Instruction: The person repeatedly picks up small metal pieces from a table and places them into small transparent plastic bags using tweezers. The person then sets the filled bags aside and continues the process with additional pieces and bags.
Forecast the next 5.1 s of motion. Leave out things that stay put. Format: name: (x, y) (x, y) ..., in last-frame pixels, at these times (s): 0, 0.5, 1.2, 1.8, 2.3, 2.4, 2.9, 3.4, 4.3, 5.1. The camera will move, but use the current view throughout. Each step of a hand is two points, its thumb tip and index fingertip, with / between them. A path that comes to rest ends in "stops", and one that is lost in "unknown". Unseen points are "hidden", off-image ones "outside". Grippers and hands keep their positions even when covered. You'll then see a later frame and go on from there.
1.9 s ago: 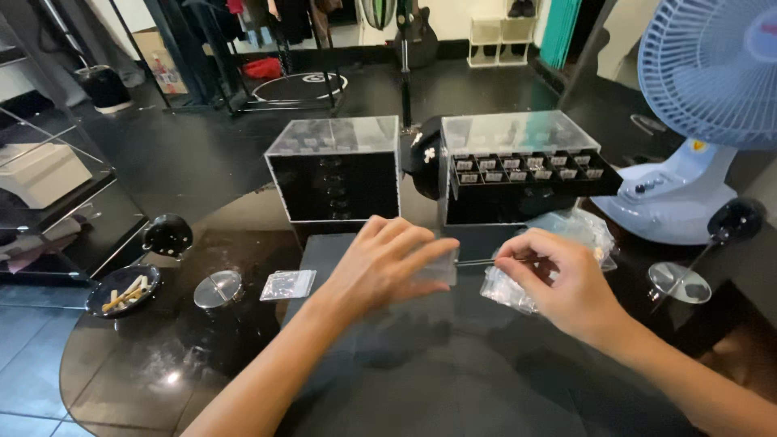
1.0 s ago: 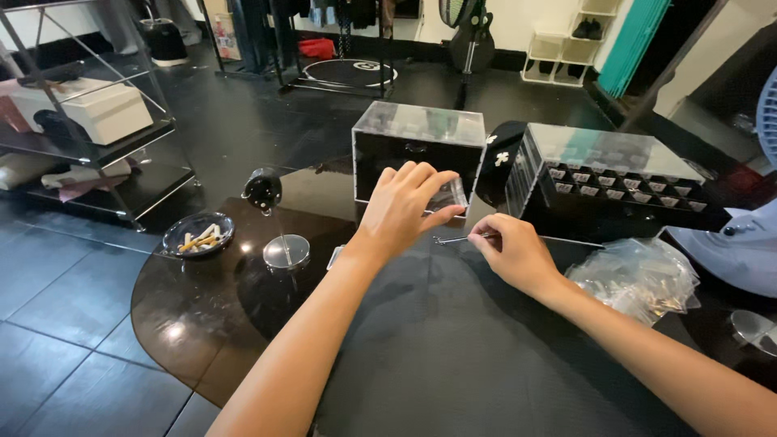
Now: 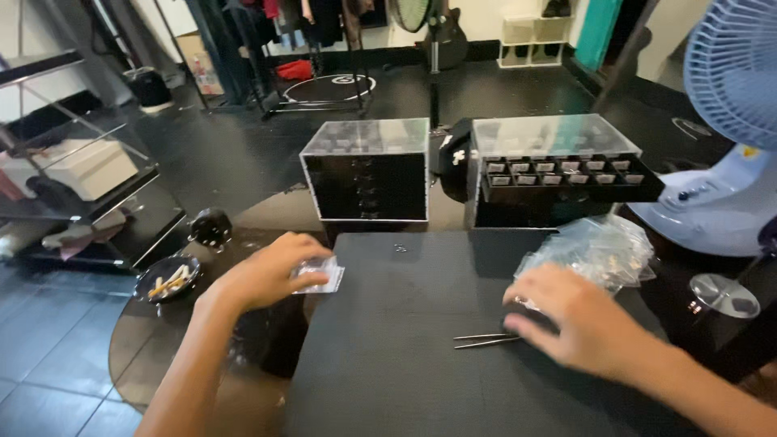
small clear zip bag: hidden hidden (549, 282) (508, 293) (509, 313) (508, 312) (514, 292) (511, 317) (508, 314) (479, 290)
left hand: (326, 279)/(333, 260) (453, 298)/(446, 272) (473, 300)/(457, 307) (500, 291)/(501, 291) (502, 295)/(513, 298) (501, 293)/(511, 293) (524, 318)/(531, 306) (513, 309)/(511, 311) (525, 330)/(528, 290) (494, 306)/(496, 267)
right hand: (508, 324)/(509, 306) (551, 294)/(555, 275) (554, 285)/(548, 284) (522, 301)/(521, 276) (526, 308)/(518, 310) (522, 307)/(515, 302) (531, 300)/(529, 304) (518, 320)/(519, 321) (520, 314)/(528, 317) (514, 338)/(513, 323)

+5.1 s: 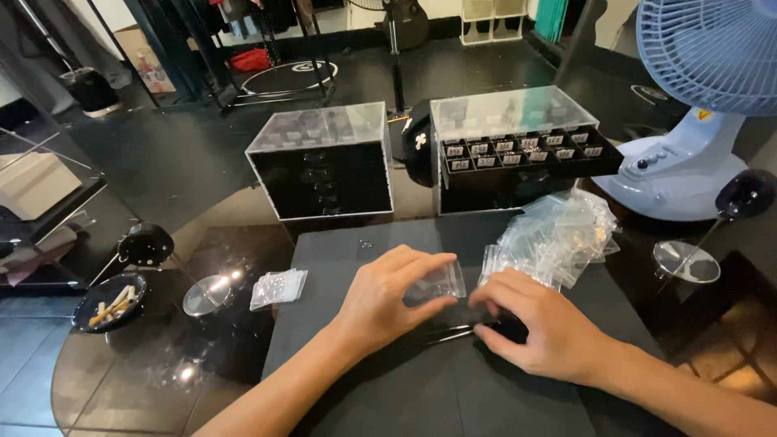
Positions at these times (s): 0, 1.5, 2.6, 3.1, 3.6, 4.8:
metal tweezers: (465, 331) (467, 299) (458, 268) (358, 243) hidden (479, 328)
small clear zip bag: (437, 284) (441, 300) (378, 250) (317, 205) (315, 210) (280, 286)
tiny metal piece: hidden hidden (444, 261) (366, 239) (375, 248) (375, 248)
left hand: (454, 300)/(453, 258) (458, 308)/(462, 276) (397, 263)/(396, 225) (341, 213)/(326, 183) (338, 220)/(327, 190) (430, 306)/(423, 287)
right hand: (477, 330)/(476, 314) (483, 299)/(480, 305) (493, 262)/(490, 258) (401, 233)/(401, 228) (430, 251)/(427, 245) (518, 293)/(520, 272)

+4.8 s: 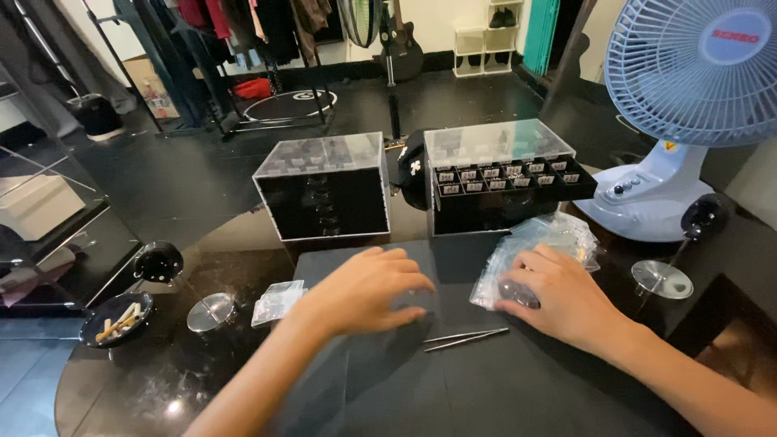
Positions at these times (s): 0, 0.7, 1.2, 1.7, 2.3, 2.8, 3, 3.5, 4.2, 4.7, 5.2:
metal tweezers: (466, 339) (466, 339) (466, 339) (466, 339) (466, 339) (466, 339) (466, 319) (472, 298) (462, 304) (448, 267) (384, 253)
small clear zip bag: (504, 285) (480, 305) (476, 318) (473, 318) (461, 317) (424, 285) (421, 282) (438, 301) (446, 304) (364, 242) (329, 228)
tiny metal piece: hidden hidden hidden hidden hidden hidden hidden hidden hidden (416, 269) (362, 257)
left hand: (422, 317)/(416, 299) (479, 325)/(478, 308) (460, 311)/(474, 298) (469, 313)/(473, 315) (475, 315)/(474, 295) (443, 295)/(439, 265) (438, 293)/(435, 263) (456, 314)/(454, 279) (456, 315)/(458, 285) (377, 257)/(373, 225) (350, 238)/(336, 211)
right hand: (505, 307)/(506, 287) (486, 295)/(475, 279) (480, 312)/(464, 318) (471, 313)/(471, 322) (472, 307)/(473, 309) (472, 333)/(478, 334) (480, 316)/(483, 319) (491, 301)/(483, 305) (477, 309)/(479, 309) (467, 274)/(469, 267) (404, 252)/(408, 250)

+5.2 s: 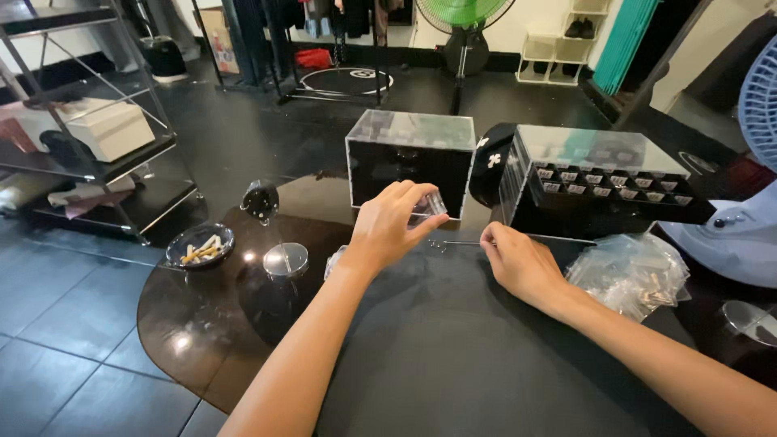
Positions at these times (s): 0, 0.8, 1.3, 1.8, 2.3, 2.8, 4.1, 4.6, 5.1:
metal tweezers: (471, 243) (542, 353) (555, 351) stops
small clear zip bag: (427, 206) (446, 226) (370, 258) (363, 264) stops
small clear zip bag: hidden hidden hidden hidden hidden (614, 297) (557, 328) (555, 341) (556, 333)
left hand: (446, 221)/(435, 192) (462, 243)/(456, 211) (384, 272)/(391, 250) (412, 273)/(422, 236) (548, 331)/(531, 322) (551, 312)/(548, 310) (564, 307)/(573, 305) (546, 319)/(554, 319) (565, 326)/(567, 333)
right hand: (486, 246)/(489, 245) (554, 352)/(553, 353) (584, 334)/(580, 316) (608, 306)/(611, 291) (597, 309)/(601, 292) (605, 301)/(617, 308) (571, 318)/(574, 328) (569, 322)/(571, 334) (557, 323)/(575, 338)

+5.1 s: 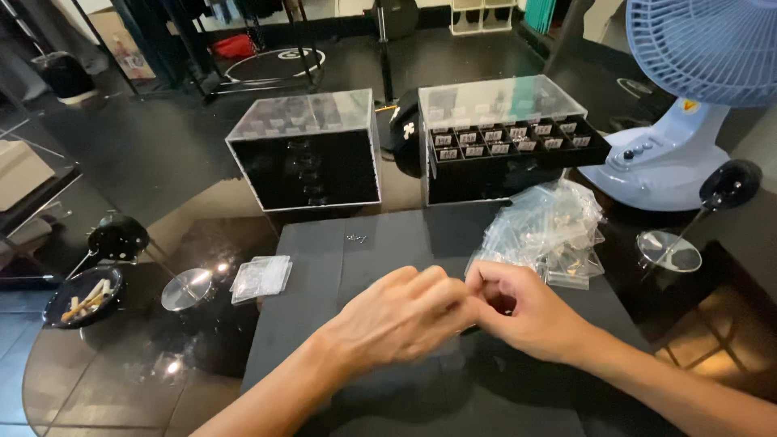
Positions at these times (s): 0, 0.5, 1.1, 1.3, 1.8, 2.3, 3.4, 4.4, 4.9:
metal tweezers: (466, 326) (466, 326) (466, 326) (466, 326) (475, 259) (462, 272) (465, 247) (366, 235) (463, 317)
small clear zip bag: (451, 314) (451, 305) (441, 283) (416, 261) (411, 262) (428, 276) (402, 262) (295, 205) (269, 260)
tiny metal piece: hidden hidden hidden hidden hidden hidden (436, 248) (361, 238) (361, 238)
left hand: (455, 306)/(460, 313) (479, 335)/(464, 273) (459, 295)/(449, 264) (425, 276)/(426, 239) (424, 275)/(425, 238) (437, 292)/(441, 253) (416, 281)/(415, 238) (328, 213)/(307, 182) (283, 277)/(288, 251)
right hand: (456, 301)/(475, 312) (463, 296)/(468, 296) (475, 281)/(471, 276) (486, 312)/(484, 307) (494, 266)/(488, 261) (481, 271)/(472, 268) (493, 245)/(487, 241) (403, 226)/(401, 224) (483, 307)/(481, 307)

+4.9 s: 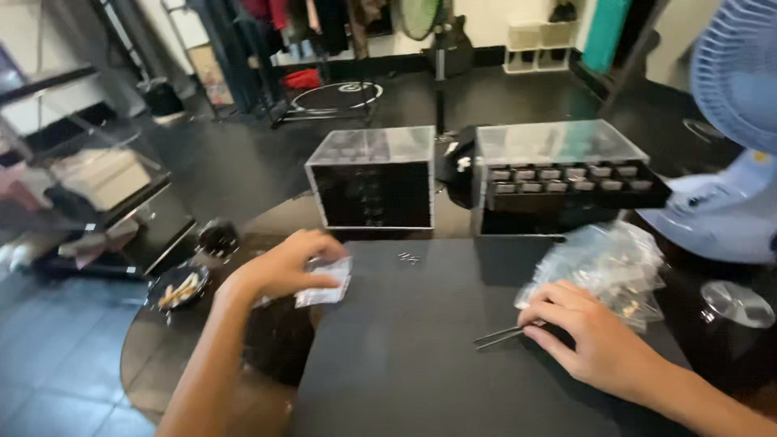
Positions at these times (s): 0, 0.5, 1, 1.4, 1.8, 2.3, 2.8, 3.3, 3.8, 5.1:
metal tweezers: (511, 333) (523, 321) stops
small clear zip bag: hidden hidden hidden (577, 260) (543, 259) (521, 282) (525, 306) (528, 317) (517, 315) (502, 310)
left hand: (338, 284)/(343, 261) (364, 276)/(374, 245) (478, 312)/(465, 308) (473, 316)/(465, 310) (497, 300)/(495, 280) (507, 304)/(509, 304) (520, 301)/(525, 291) (518, 310)/(529, 297) (518, 313)/(510, 316) (519, 319)/(523, 289)
right hand: (526, 330)/(524, 331) (549, 297)/(548, 280) (570, 285)/(572, 263) (581, 264)/(582, 269) (581, 258)/(574, 264) (515, 310)/(511, 290) (525, 305)/(505, 311) (524, 306)/(517, 318) (523, 315)/(510, 318) (519, 310)/(527, 311)

